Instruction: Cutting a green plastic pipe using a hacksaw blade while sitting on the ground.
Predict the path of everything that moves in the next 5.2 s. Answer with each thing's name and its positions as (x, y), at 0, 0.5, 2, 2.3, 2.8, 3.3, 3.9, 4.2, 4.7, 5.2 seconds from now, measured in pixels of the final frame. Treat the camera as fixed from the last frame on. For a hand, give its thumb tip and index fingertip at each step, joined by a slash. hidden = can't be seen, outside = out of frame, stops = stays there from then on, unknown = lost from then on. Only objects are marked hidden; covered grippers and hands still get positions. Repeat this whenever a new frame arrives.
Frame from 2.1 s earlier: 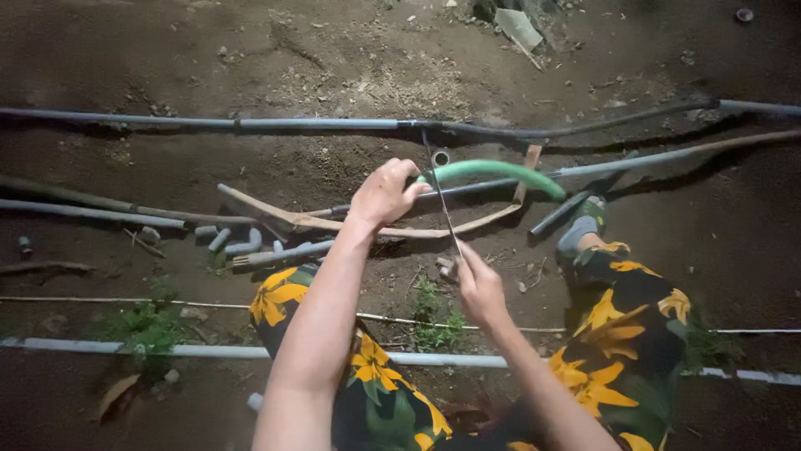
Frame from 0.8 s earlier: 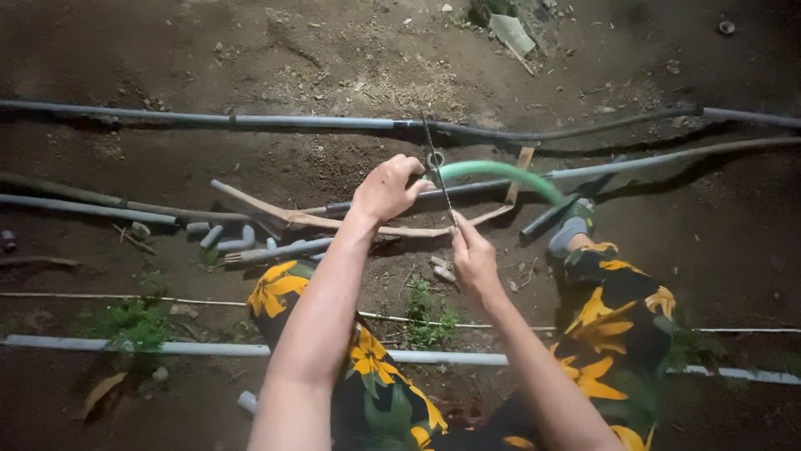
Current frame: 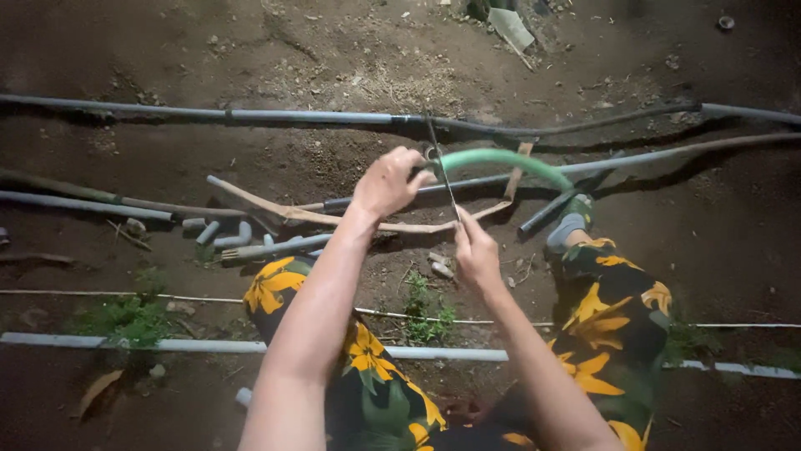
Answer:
curved green plastic pipe: (473, 157) (471, 169) (442, 148) (432, 149) (436, 126) (446, 123) (461, 123) (466, 130) (476, 134) (472, 121)
thin metal hacksaw blade: (446, 178) (442, 165) (474, 216) (490, 121) (445, 183) (437, 179) (438, 171) (440, 172) (437, 142) (452, 158)
left hand: (425, 177)/(423, 168) (429, 186)/(426, 176) (409, 174)/(402, 160) (407, 180)/(398, 156) (400, 162)/(395, 145) (409, 155)/(403, 144) (416, 156)/(412, 145) (418, 159)/(420, 151) (431, 164)/(428, 153) (426, 149)/(422, 143)
right hand: (453, 229)/(448, 209) (453, 219)/(448, 199) (492, 265)/(484, 245) (502, 193)/(495, 170) (465, 233)/(461, 208) (460, 230)/(456, 204) (458, 221)/(452, 195) (455, 217)/(446, 194) (460, 208)/(454, 186) (474, 212)/(468, 188)

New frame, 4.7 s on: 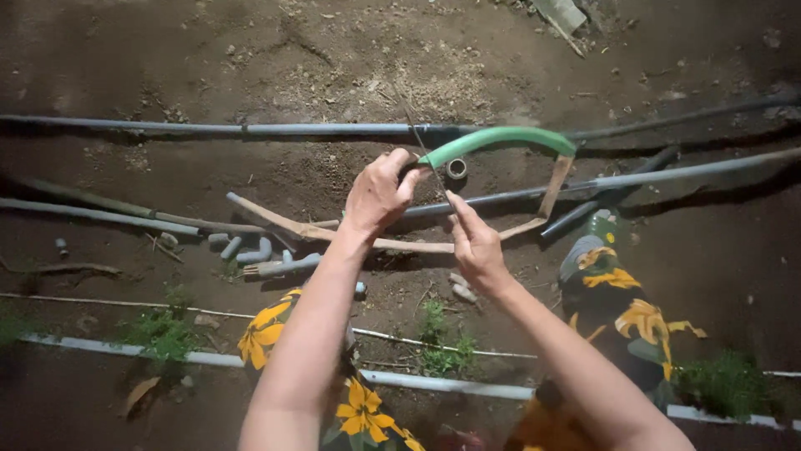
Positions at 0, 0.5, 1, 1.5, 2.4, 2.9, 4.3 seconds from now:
curved green plastic pipe: (468, 142) (459, 128) (448, 123) (443, 125) (464, 138) (473, 145) (472, 151)
thin metal hacksaw blade: (425, 152) (439, 171) (430, 170) (431, 180) (441, 179) (445, 168) (455, 168)
left hand: (418, 177)/(416, 165) (408, 162)/(406, 155) (401, 157)/(397, 150) (401, 158)/(397, 147) (417, 169)/(412, 161) (428, 173)/(424, 162) (443, 168)/(434, 158)
right hand: (453, 223)/(445, 199) (463, 230)/(457, 203) (460, 238)/(454, 210) (459, 239)/(451, 211) (459, 231)/(452, 206) (468, 233)/(460, 206) (478, 238)/(471, 211)

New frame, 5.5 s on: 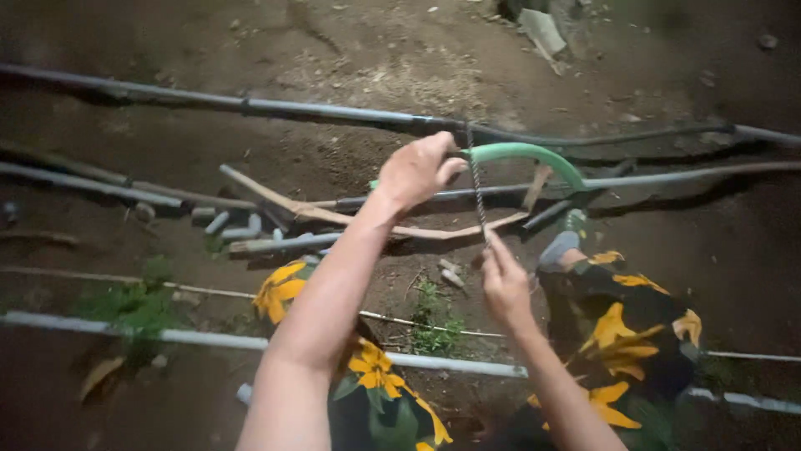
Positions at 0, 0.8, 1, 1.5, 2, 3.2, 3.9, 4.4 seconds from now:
thin metal hacksaw blade: (478, 193) (471, 161) (471, 197) (487, 204) (475, 208) (474, 192) (467, 177) (461, 178)
right hand: (485, 258)/(483, 235) (480, 234)/(478, 208) (480, 274)/(478, 248) (500, 270)/(494, 243) (487, 282)/(483, 255) (481, 257)/(478, 234) (476, 248)/(472, 223) (471, 239)/(470, 216)

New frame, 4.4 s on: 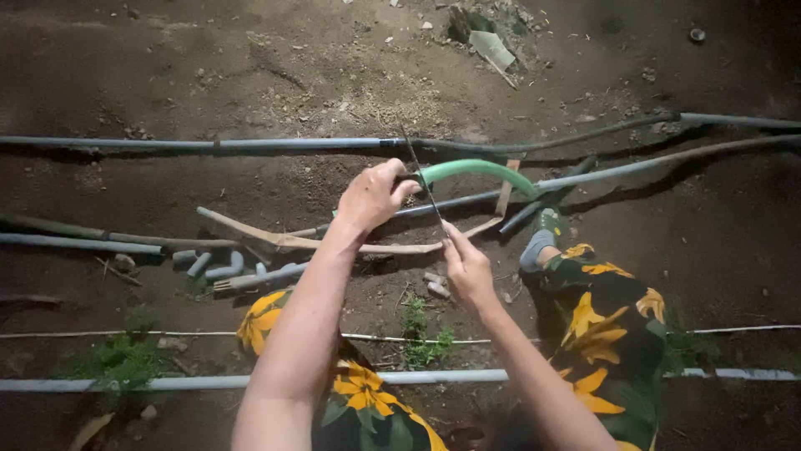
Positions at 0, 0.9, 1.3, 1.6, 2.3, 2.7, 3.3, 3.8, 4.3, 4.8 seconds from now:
thin metal hacksaw blade: (427, 189) (432, 198) (433, 204) (433, 206) (433, 195) (432, 203) (419, 171) (425, 185) (426, 194) (428, 199)
right hand: (444, 246)/(440, 224) (445, 254)/(440, 231) (447, 268)/(442, 239) (442, 271)/(436, 245) (446, 253)/(440, 230) (447, 267)/(442, 246) (438, 233)/(433, 213) (439, 240)/(432, 217) (436, 243)/(431, 223) (438, 256)/(432, 235)

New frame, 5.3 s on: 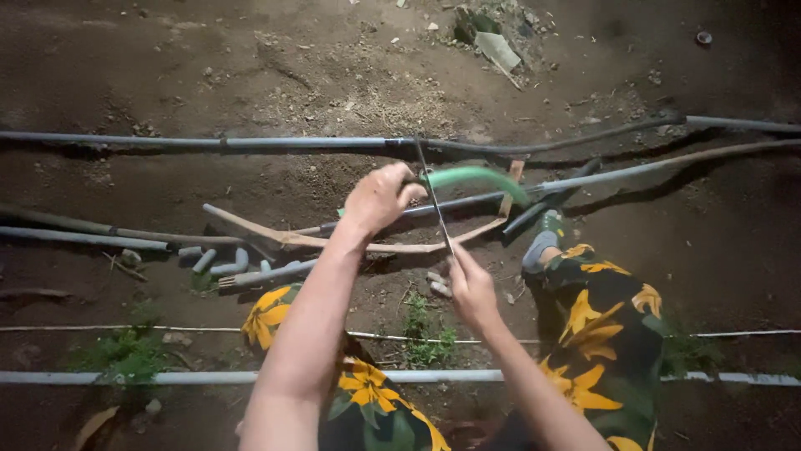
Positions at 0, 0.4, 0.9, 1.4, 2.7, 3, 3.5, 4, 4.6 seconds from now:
curved green plastic pipe: (448, 175) (445, 164) (447, 180) (450, 193) (441, 173) (441, 178) (422, 164) (424, 168) (451, 175)
thin metal hacksaw blade: (436, 203) (430, 196) (437, 200) (438, 195) (423, 172) (421, 171) (461, 246) (504, 228) (452, 237)
left hand: (419, 190)/(410, 181) (414, 184)/(405, 172) (421, 190)/(413, 183) (424, 199)/(419, 189) (413, 186)/(406, 176) (412, 189)/(408, 182) (393, 185)/(385, 180) (391, 191)/(388, 171) (403, 205)/(396, 192)
right hand: (446, 265)/(439, 245) (436, 247)/(433, 225) (447, 250)/(442, 228) (447, 251)/(443, 229) (440, 233)/(433, 214) (437, 227)/(429, 208) (488, 312)/(479, 282) (514, 301)/(508, 286) (478, 310)/(471, 280)

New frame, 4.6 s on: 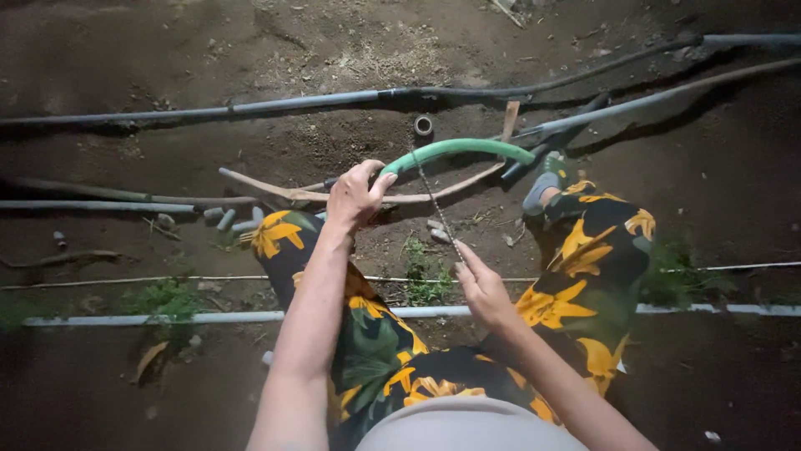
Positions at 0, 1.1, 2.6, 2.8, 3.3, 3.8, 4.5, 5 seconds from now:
curved green plastic pipe: (432, 150) (426, 156) (415, 159) (416, 154) (418, 159) (419, 160) (417, 157) (422, 155)
thin metal hacksaw blade: (436, 207) (415, 214) (403, 195) (394, 177) (394, 175) (396, 177) (401, 194) (417, 188)
right hand: (460, 271)/(454, 246) (453, 276)/(442, 255) (434, 258)/(421, 238) (418, 225)/(408, 206) (418, 226)/(407, 207) (416, 231)/(408, 212) (428, 251)/(418, 234) (439, 241)/(429, 221)

